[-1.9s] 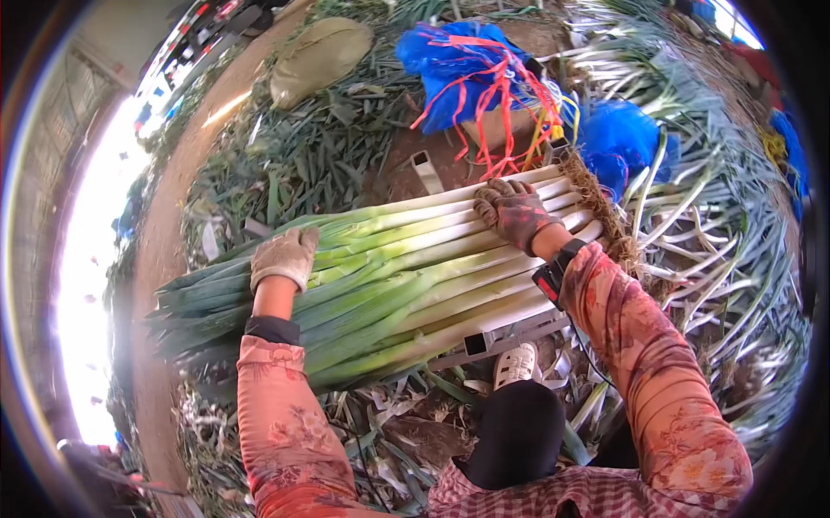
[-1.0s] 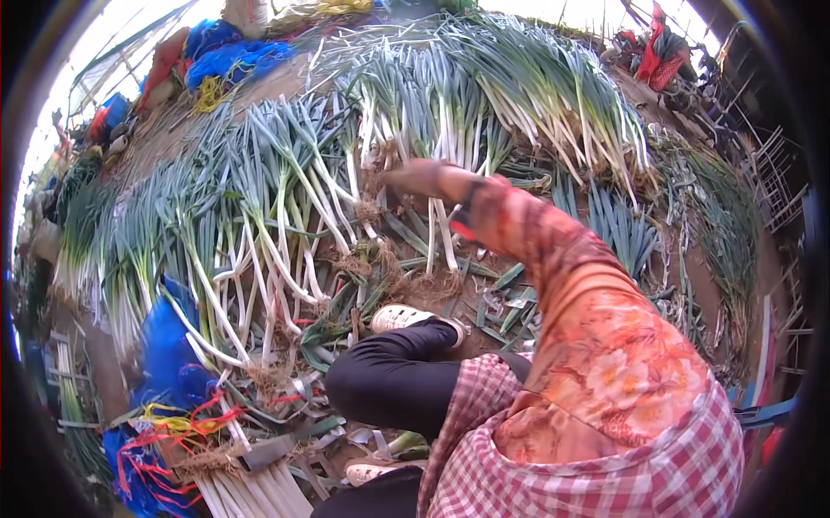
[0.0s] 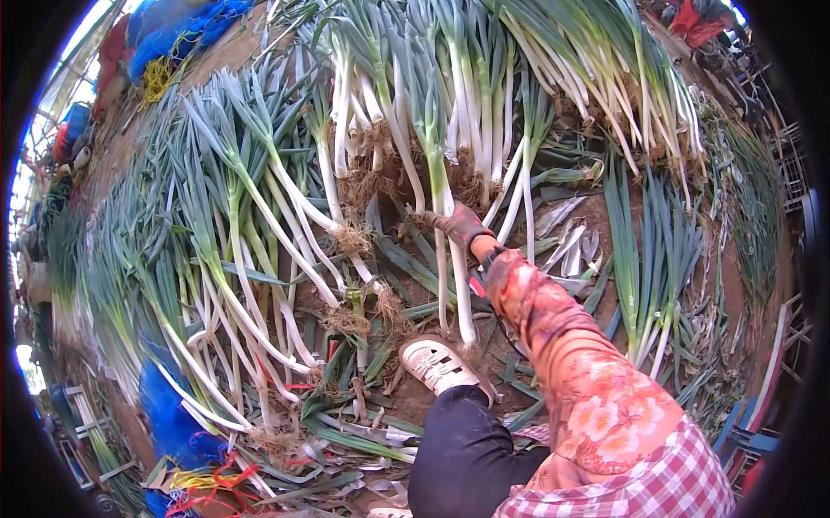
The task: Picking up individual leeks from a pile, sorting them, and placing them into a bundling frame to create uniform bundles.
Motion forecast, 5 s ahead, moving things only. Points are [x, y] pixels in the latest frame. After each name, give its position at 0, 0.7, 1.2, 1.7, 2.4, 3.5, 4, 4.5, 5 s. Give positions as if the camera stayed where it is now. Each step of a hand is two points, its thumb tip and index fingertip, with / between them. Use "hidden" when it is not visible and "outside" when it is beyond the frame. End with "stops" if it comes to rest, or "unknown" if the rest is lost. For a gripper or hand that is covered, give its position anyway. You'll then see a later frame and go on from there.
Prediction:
thick leek with straight green leaves: [442, 192] [194, 362] outside outside outside outside outside outside outside
left hand: outside/[240, 510] outside/[180, 498] outside unknown
right hand: [423, 216]/[441, 213] [340, 500]/[331, 454] [323, 492]/[306, 489] [404, 435]/[384, 407] outside outside outside [412, 350]/[421, 317] outside

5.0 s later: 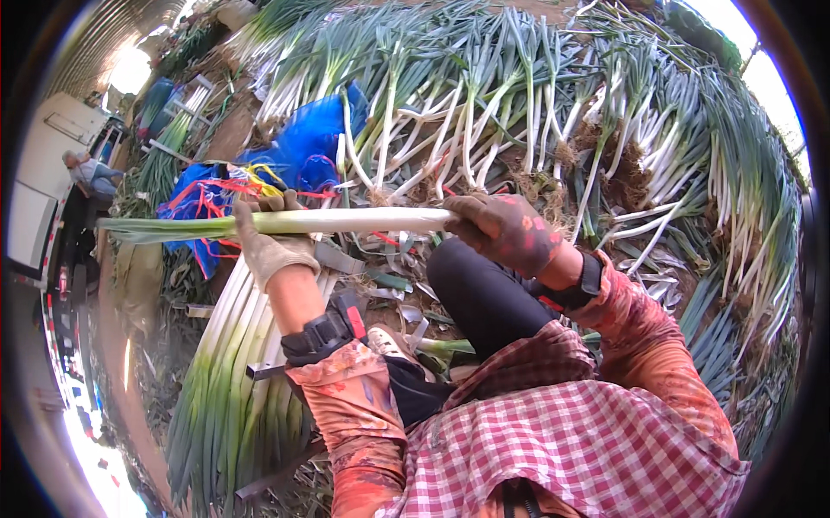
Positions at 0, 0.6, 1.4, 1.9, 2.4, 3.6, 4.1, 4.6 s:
thick leek with straight green leaves: [298, 221] [280, 230] [286, 242] [295, 253] [299, 248] [291, 235] [293, 228] [280, 223]
left hand: [236, 202]/[255, 206] [232, 204]/[256, 210] [207, 233]/[226, 169] [204, 240]/[224, 193] [222, 211]/[243, 211] [239, 199]/[252, 209] [250, 194]/[257, 209] [258, 190]/[247, 210]
right hand: [452, 225]/[455, 215] [440, 264]/[434, 246] [473, 204]/[473, 208] [571, 200]/[578, 172] [486, 265]/[485, 255] [469, 268]/[471, 249] [502, 282]/[500, 270] [604, 281]/[596, 269]

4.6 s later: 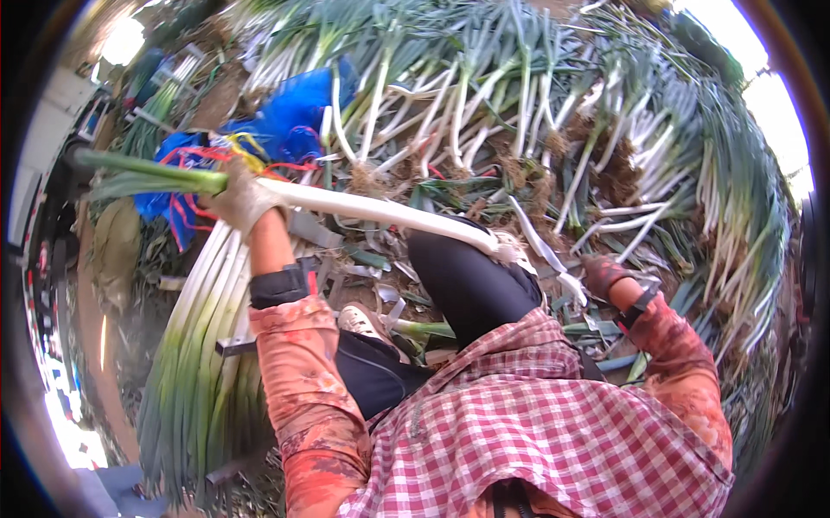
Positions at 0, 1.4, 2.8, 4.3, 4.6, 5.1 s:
thick leek with straight green leaves: [259, 190] [346, 185] [254, 370] [254, 350] [262, 342] [262, 342]
left hand: [240, 154]/[227, 176] [260, 158]/[285, 148] [198, 430]/[214, 430] [220, 394]/[206, 389] [204, 421]/[195, 420] [207, 409]/[198, 404]
right hand: [589, 273]/[581, 260] [333, 218]/[315, 148] [260, 253]/[256, 256] [287, 243]/[276, 246] stops

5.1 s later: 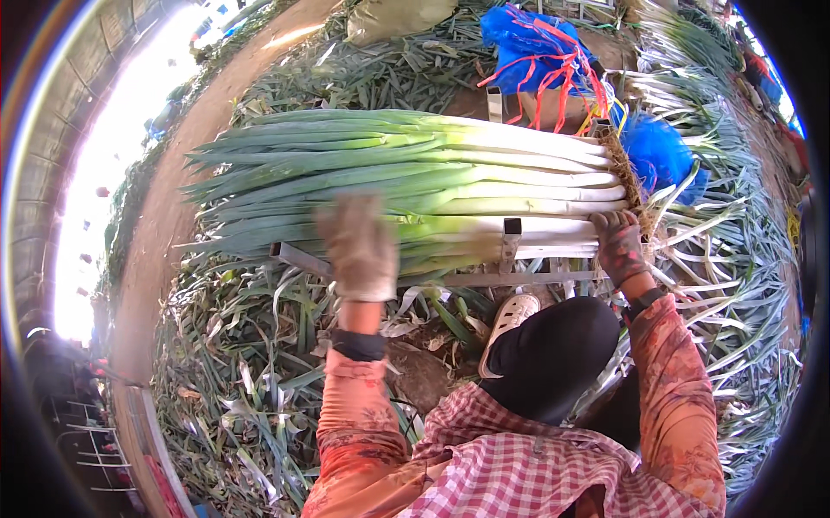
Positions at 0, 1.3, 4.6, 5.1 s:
slender leek with curved white stalk: hidden hidden [685, 505] [785, 367]
left hand: [392, 218]/[386, 200] [482, 233]/[485, 211] unknown
right hand: [601, 232]/[594, 219] [587, 232]/[588, 230] [671, 493]/[667, 488] [689, 475]/[702, 456]

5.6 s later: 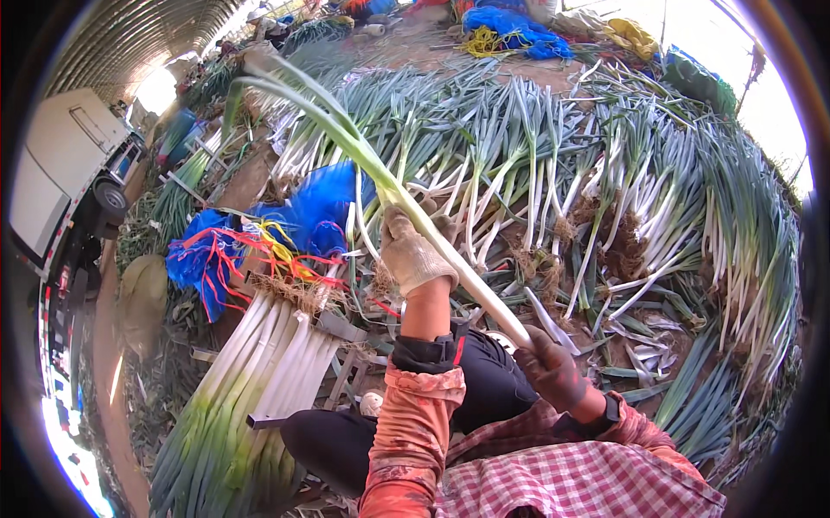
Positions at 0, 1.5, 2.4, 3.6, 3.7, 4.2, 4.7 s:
slender leek with curved white stalk: [396, 194] [366, 208] [325, 259] [335, 270] [332, 276] [333, 292] [302, 312]
left hand: [388, 207]/[402, 198] [375, 179]/[366, 187] [295, 223]/[317, 254] [298, 235]/[323, 270] [295, 245]/[324, 278] [289, 288]/[340, 303] [241, 282]/[278, 305]
right hand: [518, 354]/[517, 331] [457, 281]/[468, 263] [606, 254]/[605, 258] [441, 295]/[437, 302] [435, 297]/[432, 313] [464, 277]/[464, 299] [585, 277]/[595, 275]

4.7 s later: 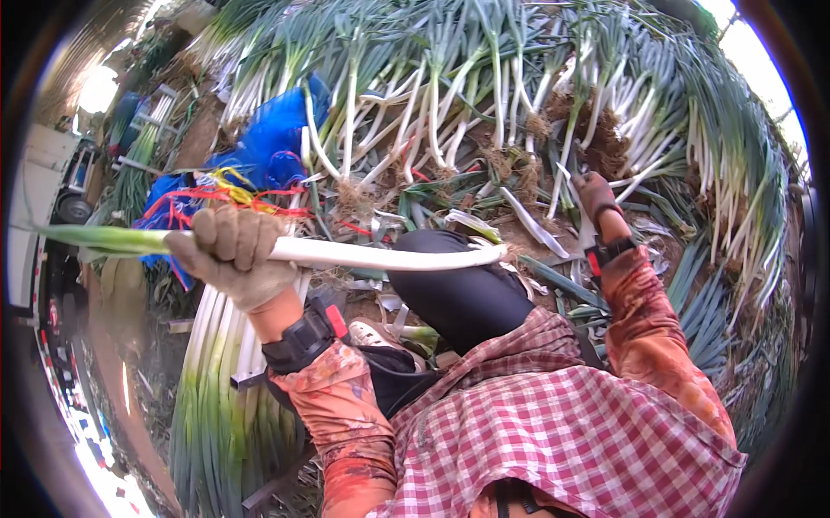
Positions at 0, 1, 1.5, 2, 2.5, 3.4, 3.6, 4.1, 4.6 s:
slender leek with curved white stalk: [240, 246] [326, 160] [191, 243] [222, 391] [237, 388] [234, 394] [234, 393] [238, 401] [234, 403]
left hand: [166, 230]/[214, 246] [321, 167]/[335, 148] [150, 256]/[161, 240] [201, 492]/[196, 499] [242, 427]/[230, 419] [234, 432]/[228, 433] [235, 431]/[228, 432] [231, 429]/[227, 427] [235, 428]/[229, 424]
right hand: [566, 172]/[577, 170] [441, 262]/[439, 260] [412, 223]/[387, 197] [251, 289]/[243, 292] [263, 283]/[255, 290] [272, 256]/[269, 258] [269, 250]/[267, 251] [293, 190]/[269, 176] [265, 308]/[252, 303]

